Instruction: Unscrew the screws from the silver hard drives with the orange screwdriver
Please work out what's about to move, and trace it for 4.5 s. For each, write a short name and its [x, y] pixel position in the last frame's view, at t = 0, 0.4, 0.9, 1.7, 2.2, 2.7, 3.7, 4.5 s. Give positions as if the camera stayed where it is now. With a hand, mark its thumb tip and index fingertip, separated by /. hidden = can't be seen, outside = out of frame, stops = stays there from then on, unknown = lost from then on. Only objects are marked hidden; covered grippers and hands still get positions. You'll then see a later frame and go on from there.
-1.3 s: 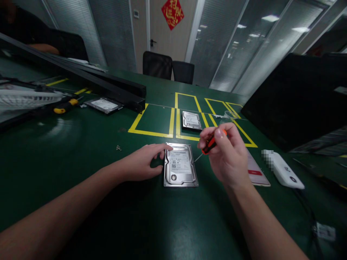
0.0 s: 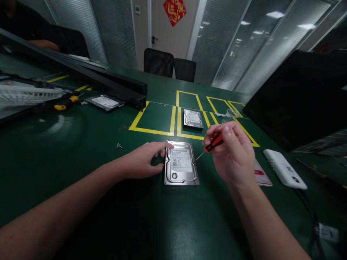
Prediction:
orange and black screwdriver: [212, 144] [215, 141] [213, 144] [220, 141] [216, 141] [217, 142] [214, 141] hidden
left hand: [163, 166]/[173, 149] [163, 166]/[173, 149] [163, 166]/[173, 149] [163, 167]/[173, 149] [163, 166]/[173, 149] [164, 167]/[173, 150] [119, 144]/[117, 144] [129, 137]/[126, 137]
right hand: [224, 126]/[220, 133] [234, 124]/[217, 135] [229, 127]/[218, 137] [239, 123]/[219, 133] [234, 125]/[217, 135] [235, 125]/[220, 137] [224, 127]/[220, 131] unknown

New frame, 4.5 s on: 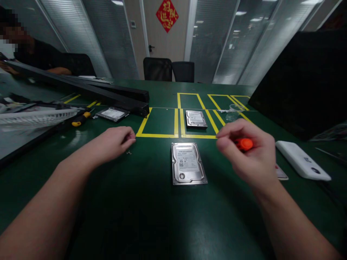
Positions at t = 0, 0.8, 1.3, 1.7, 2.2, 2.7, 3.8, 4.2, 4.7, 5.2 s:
orange and black screwdriver: hidden [201, 167] [200, 168] [201, 168] [203, 165] [230, 149] [195, 160] [195, 161] [193, 160] [175, 150]
silver hard drive: [188, 163] [185, 157] [185, 156] [185, 157] [185, 156] [175, 159] stops
left hand: [136, 143]/[133, 144] [173, 171]/[173, 172] [174, 176]/[177, 177] [174, 176]/[176, 177] [175, 178]/[175, 176] [173, 178]/[175, 175] [174, 183]/[178, 169] stops

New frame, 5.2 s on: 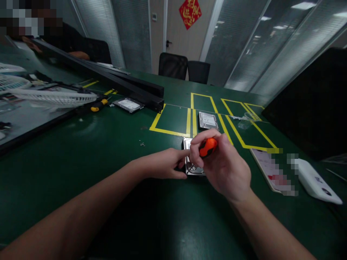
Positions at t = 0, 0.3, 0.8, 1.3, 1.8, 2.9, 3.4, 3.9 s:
left hand: [187, 178]/[188, 167] [186, 177]/[189, 168] [185, 181]/[190, 156] [187, 179]/[193, 151] [188, 178]/[192, 154] [188, 179]/[193, 153] [187, 178]/[195, 151] unknown
right hand: [218, 135]/[198, 145] [207, 144]/[208, 145] [207, 143]/[210, 141] [214, 140]/[209, 139] [219, 137]/[205, 139] [211, 144]/[209, 145] [211, 146]/[210, 144] [217, 145]/[206, 145]

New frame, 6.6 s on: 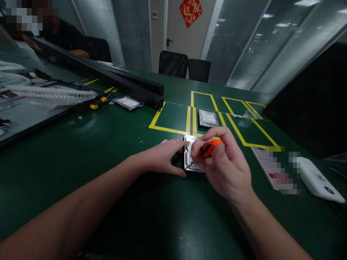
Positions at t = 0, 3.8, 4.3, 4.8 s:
orange and black screwdriver: [207, 150] [206, 151] [205, 150] [220, 147]
left hand: [187, 176]/[192, 152] [187, 175]/[193, 150] [187, 175]/[193, 151] [180, 176]/[187, 143]
right hand: [218, 141]/[209, 141] [217, 142]/[205, 147] [205, 149]/[205, 144] [235, 141]/[221, 139]

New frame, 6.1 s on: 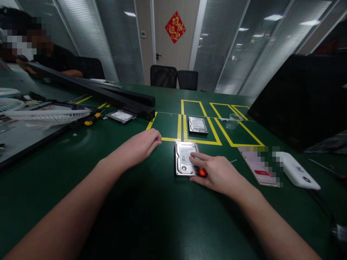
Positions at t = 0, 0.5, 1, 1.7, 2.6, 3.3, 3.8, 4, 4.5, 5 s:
orange and black screwdriver: [203, 172] [202, 172] [203, 174] [215, 173] [213, 175] [213, 174] [213, 173] [212, 173] [212, 172] [246, 150]
left hand: [160, 142]/[159, 144] [183, 158]/[181, 162] [190, 163]/[186, 165] [169, 144]/[166, 150] [168, 144]/[165, 149] [167, 144]/[165, 150] [168, 145]/[164, 150] [167, 145]/[164, 150] [168, 145]/[165, 150] [164, 164]/[172, 150]
right hand: [193, 177]/[189, 159] [187, 176]/[187, 160] [193, 167]/[188, 165] [209, 178]/[202, 180] [206, 181]/[201, 183] [206, 181]/[200, 182] [204, 179]/[199, 181] [203, 179]/[199, 181] [202, 178]/[200, 181] [263, 140]/[238, 143]

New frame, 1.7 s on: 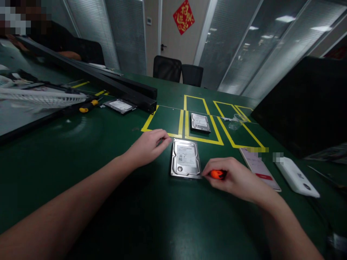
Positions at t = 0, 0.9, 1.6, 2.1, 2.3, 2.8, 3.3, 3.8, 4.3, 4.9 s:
orange and black screwdriver: [218, 174] [215, 176] [215, 175] [215, 173] [214, 173] [214, 173] [262, 153] [237, 158] [233, 158] [228, 158]
left hand: [171, 140]/[167, 145] [169, 139]/[165, 145] [169, 140]/[165, 145] [169, 140]/[165, 145] [169, 140]/[165, 145] [170, 140]/[165, 145] [163, 160]/[173, 146] [169, 180]/[177, 145] stops
right hand: [210, 179]/[204, 180] [207, 181]/[201, 183] [207, 181]/[201, 182] [205, 179]/[200, 181] [204, 179]/[200, 181] [203, 178]/[200, 181] [284, 144]/[254, 145] [257, 148]/[232, 148] [250, 148]/[227, 149] [236, 153]/[232, 151]

